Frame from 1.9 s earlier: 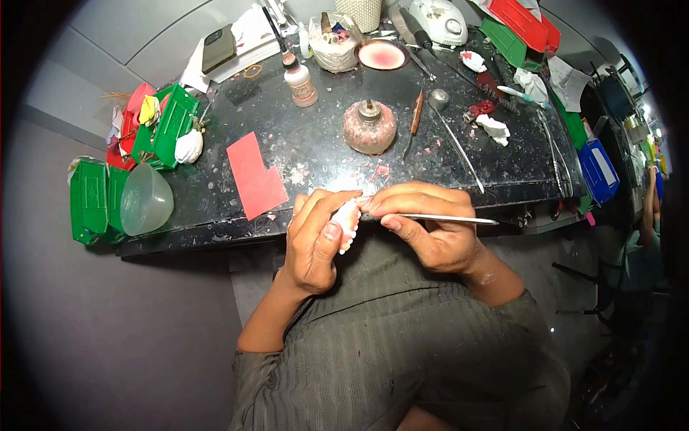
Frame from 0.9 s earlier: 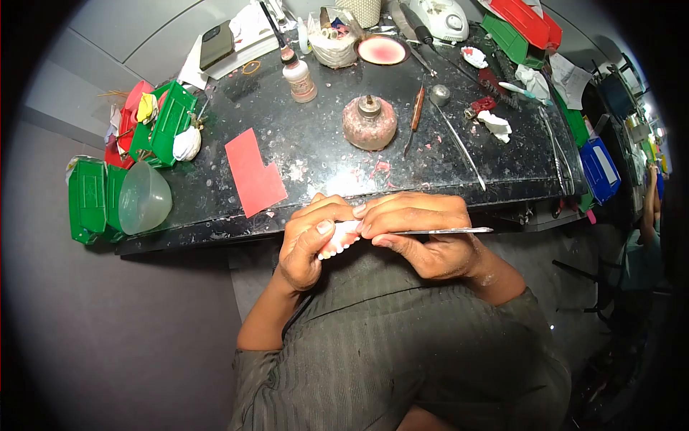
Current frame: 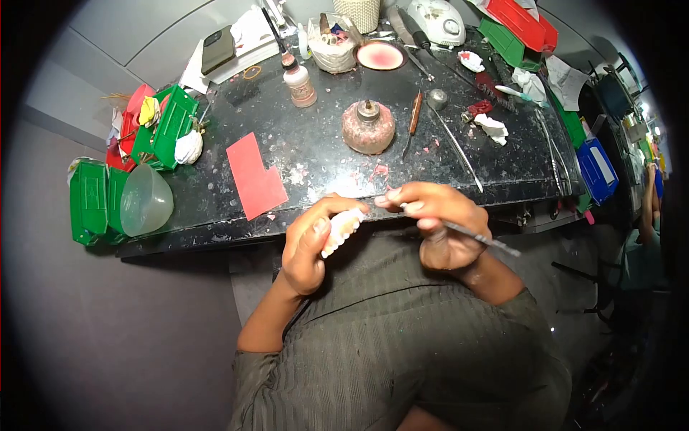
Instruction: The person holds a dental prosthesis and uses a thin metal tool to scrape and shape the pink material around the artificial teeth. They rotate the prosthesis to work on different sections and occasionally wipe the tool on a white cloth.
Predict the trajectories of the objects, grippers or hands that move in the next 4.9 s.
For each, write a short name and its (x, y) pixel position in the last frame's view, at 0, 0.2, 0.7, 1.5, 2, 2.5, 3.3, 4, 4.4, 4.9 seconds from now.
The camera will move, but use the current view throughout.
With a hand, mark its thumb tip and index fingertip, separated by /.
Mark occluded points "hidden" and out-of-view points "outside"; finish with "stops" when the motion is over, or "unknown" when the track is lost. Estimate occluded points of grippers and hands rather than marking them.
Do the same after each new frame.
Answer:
pink and white dental prosthesis: (342, 231) (340, 221) (341, 219) (341, 215) (341, 215) (341, 215) (342, 214) (346, 219) (345, 218) (344, 226)
thin metal carving tool: (450, 225) (431, 223) (424, 229) (423, 228) (422, 226) (421, 223) (420, 221) (426, 217) (424, 223) (427, 201)
left hand: (324, 223)/(363, 213) (333, 229)/(343, 189) (337, 229)/(342, 186) (343, 223)/(340, 181) (337, 219)/(343, 182) (331, 218)/(343, 189) (339, 220)/(345, 184) (327, 213)/(356, 190) (327, 211)/(355, 186) (320, 206)/(357, 204)
right hand: (423, 224)/(411, 207) (397, 220)/(391, 204) (376, 230)/(370, 220) (373, 226)/(368, 219) (374, 226)/(367, 219) (373, 226)/(368, 219) (374, 218)/(367, 212) (376, 216)/(369, 209) (378, 221)/(369, 215) (386, 209)/(375, 205)

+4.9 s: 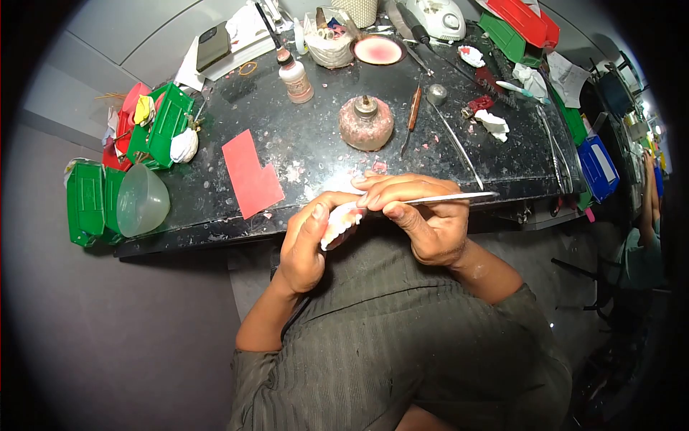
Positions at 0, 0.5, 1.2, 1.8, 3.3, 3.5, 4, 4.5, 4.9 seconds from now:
pink and white dental prosthesis: (341, 225) (336, 234) (335, 233) (336, 234) (338, 210) (343, 211) (340, 220) stops
thin metal carving tool: (426, 200) (419, 219) (418, 220) (419, 221) (498, 123) (458, 171) (427, 227) (428, 216) (425, 220)
left hand: (316, 205)/(355, 202) (318, 206)/(354, 214) (319, 206)/(356, 218) (324, 205)/(356, 220) (337, 218)/(342, 179) (359, 226)/(339, 176) (336, 229)/(341, 185) (331, 223)/(348, 191) (327, 223)/(348, 186)
right hand: (383, 209)/(373, 204) (372, 226)/(364, 223) (373, 229)/(364, 226) (371, 230)/(365, 227) (459, 124)/(455, 122) (423, 172)/(412, 167) (381, 227)/(373, 221) (385, 219)/(375, 214) (381, 221)/(371, 215)

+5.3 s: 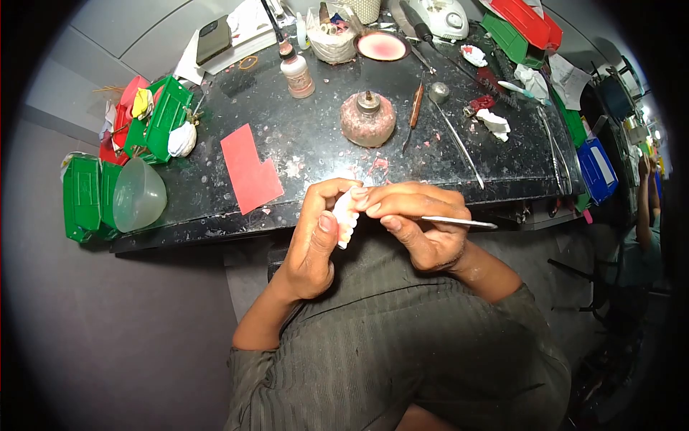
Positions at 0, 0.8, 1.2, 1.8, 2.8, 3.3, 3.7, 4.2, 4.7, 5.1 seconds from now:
pink and white dental prosthesis: (346, 217) (346, 219) (345, 219) (345, 214) (338, 202) (341, 209) stops
thin metal carving tool: (426, 218) (426, 224) (425, 223) (426, 218) (501, 123) (428, 220) (430, 232) (426, 231) (426, 220) (425, 227)
left hand: (326, 215)/(354, 188) (319, 205)/(355, 182) (322, 209)/(354, 184) (330, 211)/(351, 180) (365, 223)/(327, 174) (334, 220)/(341, 173) (335, 221)/(343, 177) (337, 217)/(342, 175) (343, 217)/(343, 175) (336, 219)/(344, 173)
right hand: (382, 220)/(375, 213) (380, 221)/(373, 216) (380, 221)/(371, 215) (381, 216)/(373, 212) (468, 119)/(462, 119) (382, 217)/(378, 206) (377, 226)/(373, 215) stops

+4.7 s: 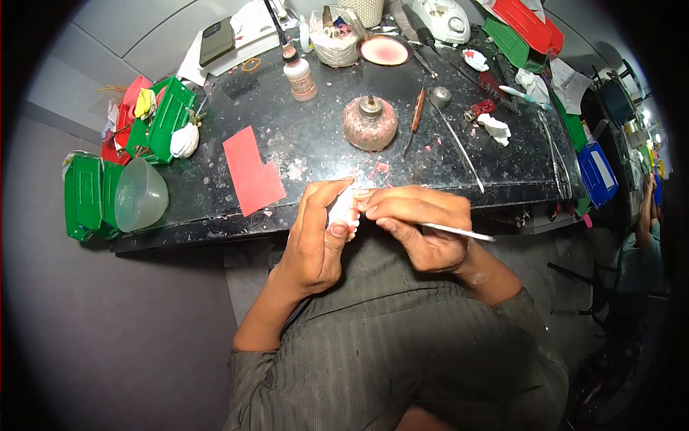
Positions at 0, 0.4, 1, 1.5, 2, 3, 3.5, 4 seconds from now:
thin metal carving tool: (426, 224) (426, 231) (425, 235) (423, 230) (462, 178) (428, 225) (429, 230) (425, 232)
left hand: (345, 220)/(345, 179) (338, 222)/(346, 177) (332, 217)/(346, 180) (339, 216)/(346, 175) (351, 216)/(327, 168) (337, 219)/(350, 174) (339, 216)/(350, 172) (338, 215)/(346, 169)
right hand: (380, 223)/(375, 216) (377, 226)/(373, 218) (378, 224)/(373, 218) (379, 219)/(373, 214) (417, 176)/(412, 176) (378, 225)/(375, 213) (378, 223)/(375, 210) (376, 223)/(371, 218)

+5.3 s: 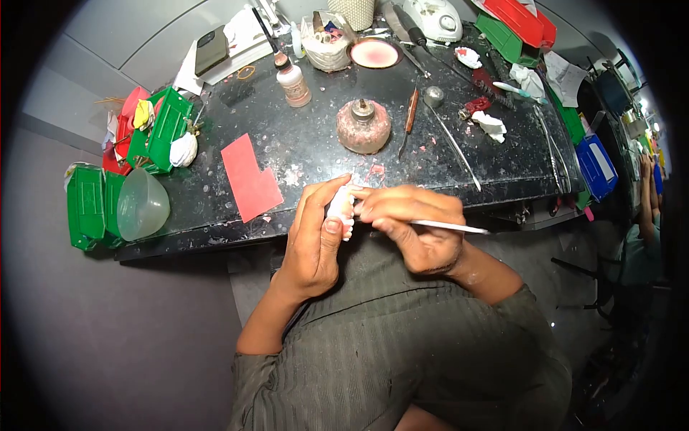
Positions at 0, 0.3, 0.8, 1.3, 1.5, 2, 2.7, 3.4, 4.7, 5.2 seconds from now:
pink and white dental prosthesis: (342, 210) (342, 209) (334, 201) (334, 205) (338, 210) (339, 210) (325, 217) (331, 220) (343, 234) (344, 240)
thin metal carving tool: (421, 222) (417, 219) (461, 156) (501, 116) (478, 147) (434, 208) (398, 258) (408, 244) (420, 215) (416, 210)
left hand: (336, 214)/(342, 175) (338, 215)/(343, 175) (337, 209)/(330, 173) (347, 214)/(323, 177) (340, 218)/(331, 178) (356, 223)/(322, 182) (350, 212)/(313, 218) (359, 233)/(314, 203) (354, 255)/(322, 209) (344, 260)/(326, 211)
right hand: (371, 221)/(365, 214) (372, 219)/(367, 210) (422, 160)/(416, 161) (470, 112)/(470, 116) (446, 141)/(437, 137) (399, 190)/(385, 172) (358, 236)/(350, 223) (364, 232)/(358, 217) (376, 222)/(367, 216) (381, 224)/(367, 222)

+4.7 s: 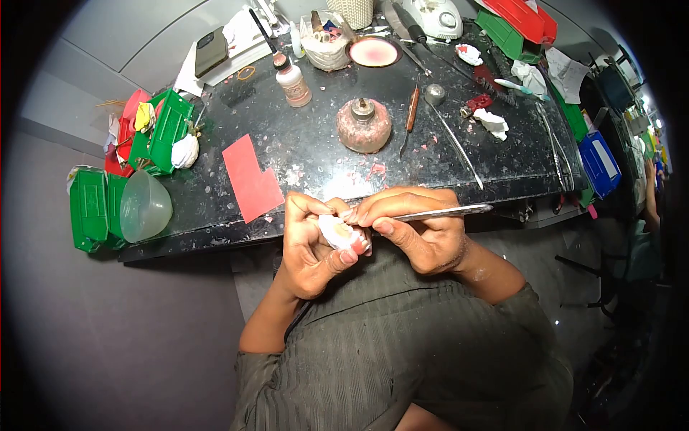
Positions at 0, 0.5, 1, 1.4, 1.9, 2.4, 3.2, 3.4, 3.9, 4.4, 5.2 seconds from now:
pink and white dental prosthesis: (343, 235) (344, 241) (337, 218) (333, 217) (338, 219) (345, 219) (335, 217) (335, 217) (335, 217) (338, 219) (340, 221)
thin metal carving tool: (420, 215) (417, 210) (424, 209) (405, 245) (408, 227) (416, 217) (404, 257) (405, 256) (412, 247) (424, 218) (426, 211)
left hand: (354, 255)/(322, 210) (344, 261)/(326, 211) (359, 235)/(317, 204) (358, 226)/(314, 213) (363, 233)/(317, 207) (346, 234)/(322, 195) (353, 222)/(312, 218) (353, 221)/(313, 218) (347, 228)/(308, 213) (348, 231)/(321, 207) (348, 233)/(321, 204)
right hand: (376, 222)/(367, 217) (381, 224)/(367, 222) (382, 211)/(371, 202) (365, 234)/(359, 215) (372, 212)/(367, 195) (380, 204)/(372, 188) (364, 239)/(360, 220) (365, 238)/(361, 220) (374, 232)/(368, 216) (379, 218)/(369, 212) (382, 218)/(374, 212)

